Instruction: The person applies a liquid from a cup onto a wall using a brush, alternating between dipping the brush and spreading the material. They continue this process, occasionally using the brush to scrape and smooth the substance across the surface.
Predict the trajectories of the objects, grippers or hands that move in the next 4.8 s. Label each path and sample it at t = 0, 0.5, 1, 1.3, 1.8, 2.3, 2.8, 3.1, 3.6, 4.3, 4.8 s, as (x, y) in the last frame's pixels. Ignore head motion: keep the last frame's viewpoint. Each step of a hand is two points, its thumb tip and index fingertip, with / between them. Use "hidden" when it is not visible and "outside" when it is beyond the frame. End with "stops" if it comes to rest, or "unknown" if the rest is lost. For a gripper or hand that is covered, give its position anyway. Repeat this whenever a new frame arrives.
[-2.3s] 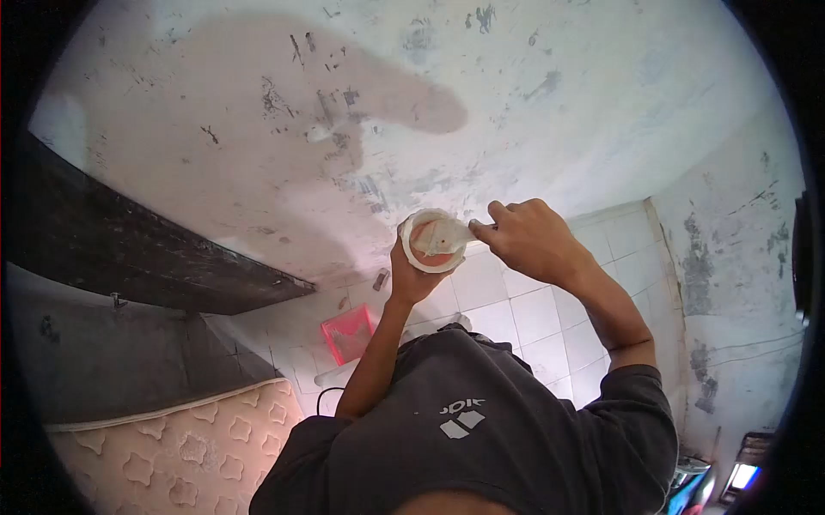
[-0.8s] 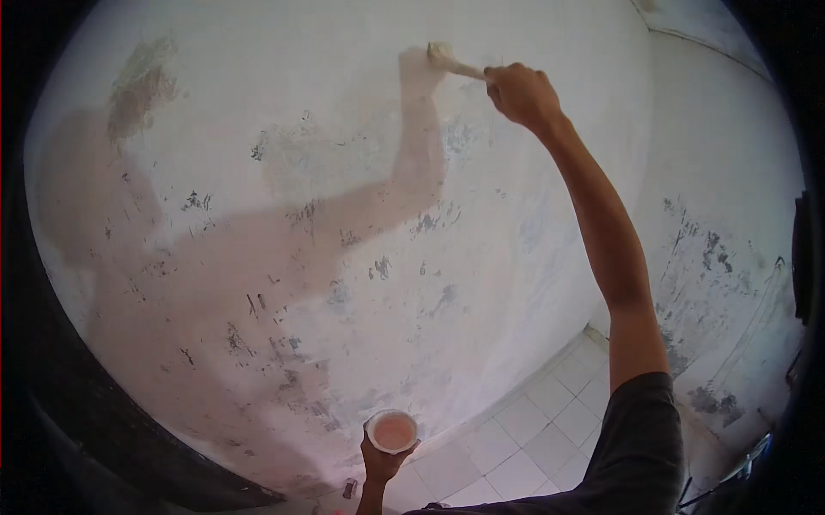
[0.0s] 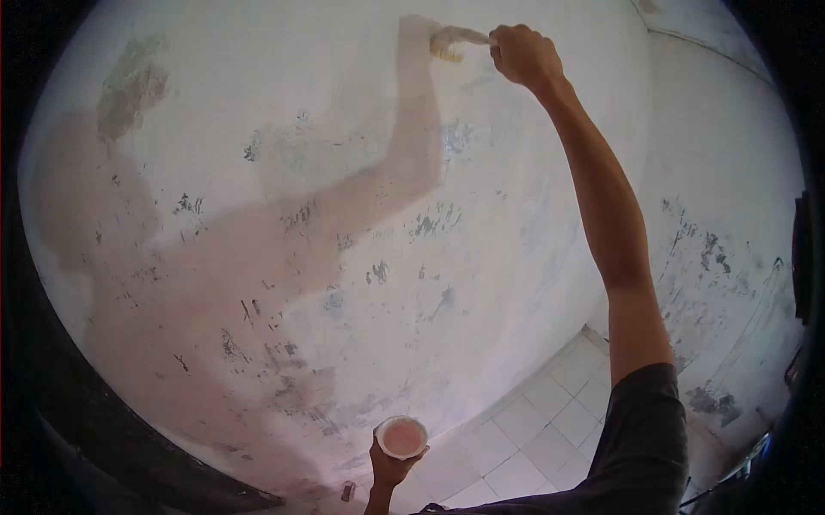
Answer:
white plastic cup: (402, 438) (409, 442) (416, 445) (418, 445) (420, 443) (429, 452) (420, 456) (420, 458) (408, 448) (419, 446) (424, 449)
flat paintbrush: (469, 36) (475, 14) (495, 145) (484, 86) (478, 27) (459, 22) (464, 123) (462, 90) (456, 9) (474, 90) (471, 75)
left hand: (428, 449)/(396, 426) (435, 453)/(403, 431) (440, 457)/(410, 433) (442, 456)/(412, 433) (444, 453)/(413, 431) (453, 464)/(422, 440) (445, 467)/(412, 444) (445, 470)/(414, 445) (434, 460)/(401, 436) (443, 458)/(414, 434) (447, 462)/(419, 437)
right hand: (496, 47)/(497, 43) (507, 24)/(506, 25) (529, 143)/(527, 143) (513, 94)/(514, 92) (507, 43)/(505, 42) (494, 36)/(492, 36) (508, 121)/(500, 120) (501, 91)/(498, 86) (496, 14)/(499, 12) (507, 100)/(506, 98) (508, 80)/(506, 77)

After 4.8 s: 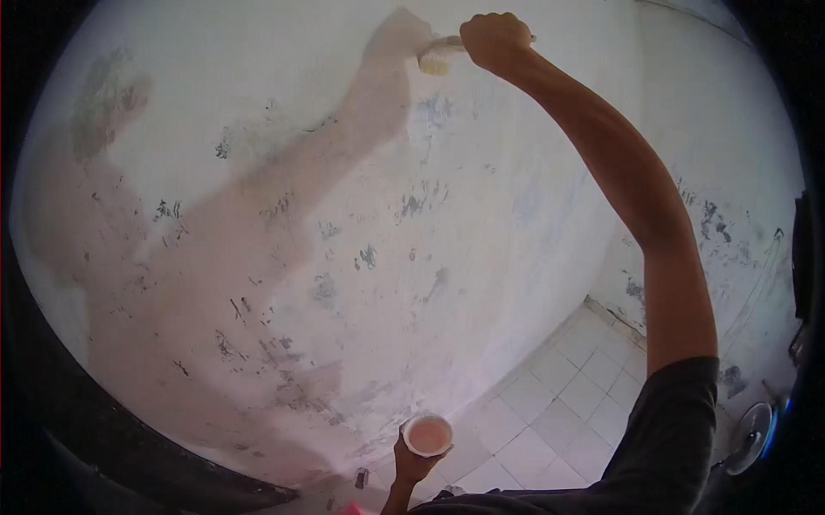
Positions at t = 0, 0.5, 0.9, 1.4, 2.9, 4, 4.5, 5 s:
white plastic cup: (427, 435) (425, 434) (428, 434) (446, 425) (460, 415) hidden (421, 439) (414, 446)
flat paintbrush: (446, 46) (425, 1) (432, 25) (453, 27) (439, 19) hidden (449, 98) (426, 21)
left hand: (451, 447)/(421, 424) (451, 444)/(418, 422) (453, 443)/(420, 422) (471, 433)/(439, 413) (484, 420)/(452, 406) unknown
right hand: (485, 48)/(484, 45) (482, 1)/(485, 0) (471, 33)/(470, 32) (497, 39)/(495, 41) (481, 35)/(479, 32) unknown

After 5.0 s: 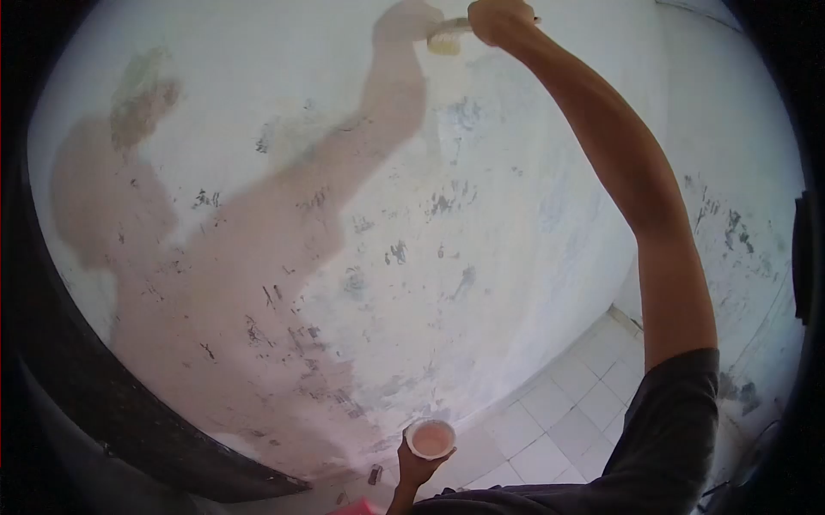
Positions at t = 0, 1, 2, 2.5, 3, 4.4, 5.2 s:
white plastic cup: (431, 439) (462, 434) (474, 430) (511, 386) (550, 350) (570, 376) (617, 342)
flat paintbrush: (454, 28) (496, 214) (588, 288) (602, 92) (597, 124) (598, 330) (631, 320)
left hand: (455, 449)/(424, 426) (484, 446)/(458, 422) (498, 440)/(471, 420) (531, 397)/(507, 378) (567, 358)/(544, 341) (587, 381)/(563, 368) (630, 342)/(608, 335)
right hand: (488, 24)/(490, 24) (528, 228)/(526, 226) (595, 308)/(590, 315) (617, 112)/(616, 111) (621, 126)/(613, 125) (613, 337)/(611, 344) (643, 320)/(647, 323)

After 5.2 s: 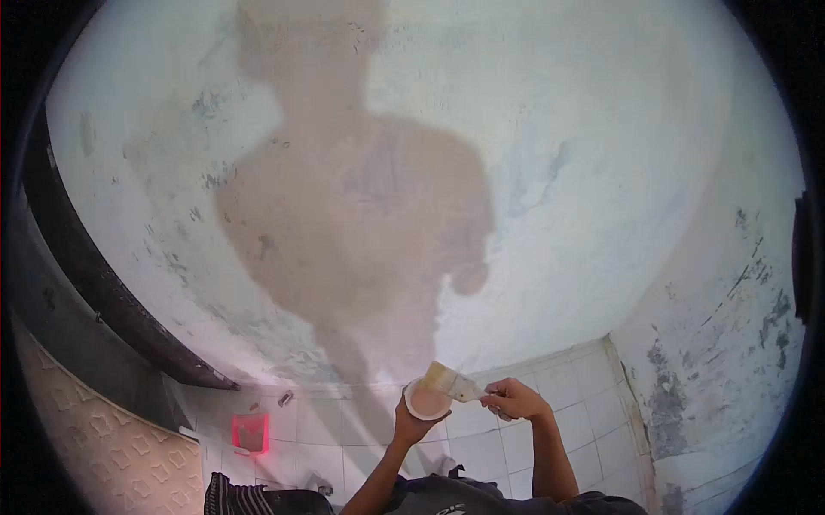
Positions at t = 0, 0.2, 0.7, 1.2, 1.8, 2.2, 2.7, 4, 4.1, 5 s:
white plastic cup: (428, 400) (418, 408) (388, 433) (389, 450) (379, 455) (374, 452) (370, 450) (345, 342) (341, 343) (347, 356)
flat paintbrush: (460, 388) (456, 396) (423, 416) (386, 451) (383, 458) (380, 455) (373, 452) (406, 11) outside outside
left hand: (450, 413)/(423, 383) (442, 419)/(414, 390) (416, 446)/(384, 415) (418, 463)/(385, 430) (404, 469)/(375, 439) (399, 466)/(374, 438) (396, 465)/(367, 436) (369, 357)/(345, 333) (364, 359)/(342, 334) (367, 373)/(347, 347)
right hand: (483, 399)/(490, 409) (482, 404)/(488, 411) (459, 417)/(473, 411) (408, 454)/(415, 443) (404, 456)/(422, 445) (399, 459)/(415, 453) (409, 455)/(413, 449) (432, 39)/(443, 41) (417, 19)/(425, 20) outside

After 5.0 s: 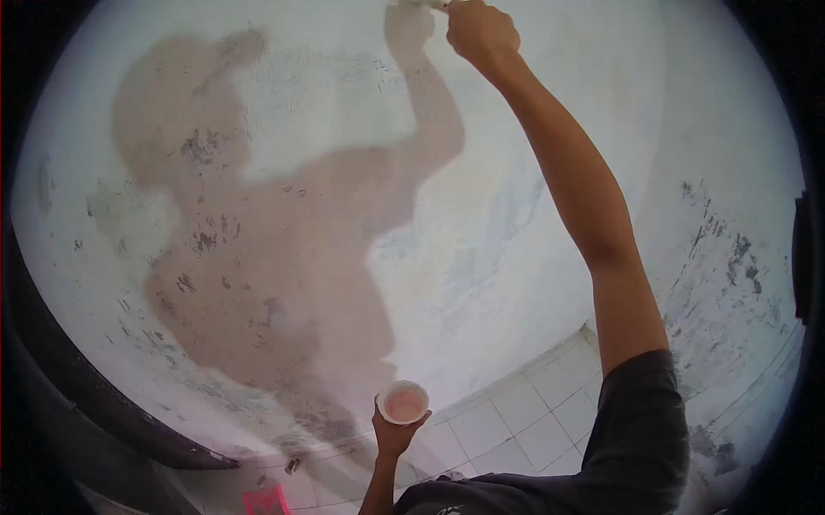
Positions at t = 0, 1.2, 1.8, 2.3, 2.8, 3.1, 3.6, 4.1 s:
white plastic cup: (402, 403) (418, 401) (417, 404) (419, 402) (419, 403) (416, 407) (408, 411) (393, 419)
flat paintbrush: (429, 4) (477, 31) (484, 88) (469, 26) (470, 48) (491, 101) (464, 17) (387, 67)
left hand: (428, 412)/(399, 394) (443, 412)/(415, 393) (441, 414)/(413, 395) (445, 412)/(416, 393) (444, 414)/(416, 394) (440, 417)/(413, 398) (434, 421)/(404, 401) (418, 428)/(387, 408)
right hand: (464, 20)/(464, 20) (510, 51)/(503, 46) (517, 86)/(516, 84) (503, 38)/(501, 39) (508, 62)/(496, 56) (529, 87)/(520, 88) (496, 37)/(490, 33) (430, 77)/(421, 74)

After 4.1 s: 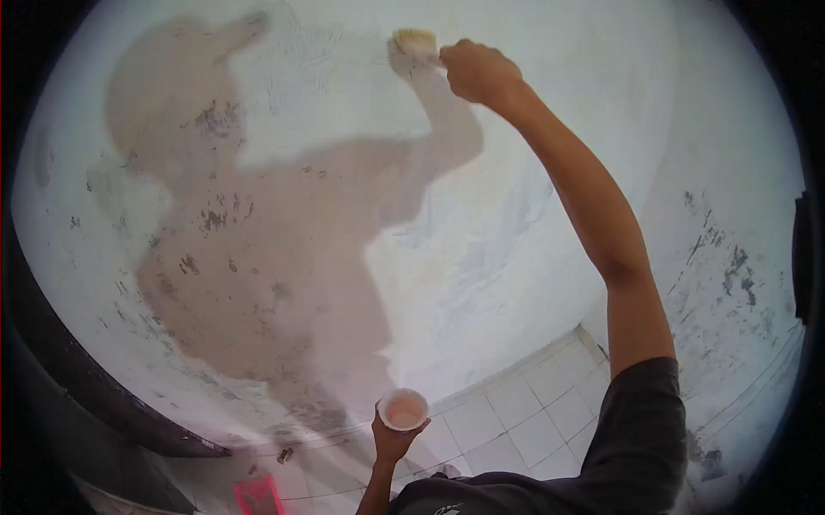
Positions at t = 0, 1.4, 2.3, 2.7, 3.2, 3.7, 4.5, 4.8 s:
white plastic cup: (404, 411) (398, 423) (400, 441) (394, 446) (388, 453) (385, 452) (364, 448) (371, 450)
flat paintbrush: (425, 53) (414, 47) (419, 69) (414, 34) (410, 25) (424, 119) (417, 107) (421, 101)
left hand: (429, 420)/(398, 400) (423, 435)/(394, 412) (425, 454)/(396, 430) (419, 458)/(390, 435) (413, 465)/(383, 442) (410, 465)/(382, 442) (390, 460)/(361, 438) (396, 462)/(366, 439)
right hand: (469, 68)/(458, 64) (444, 77)/(443, 80) (455, 62)/(448, 59) (443, 30)/(442, 30) (435, 50)/(427, 47) (464, 112)/(455, 104) (451, 121)/(442, 113) (457, 96)/(446, 88)

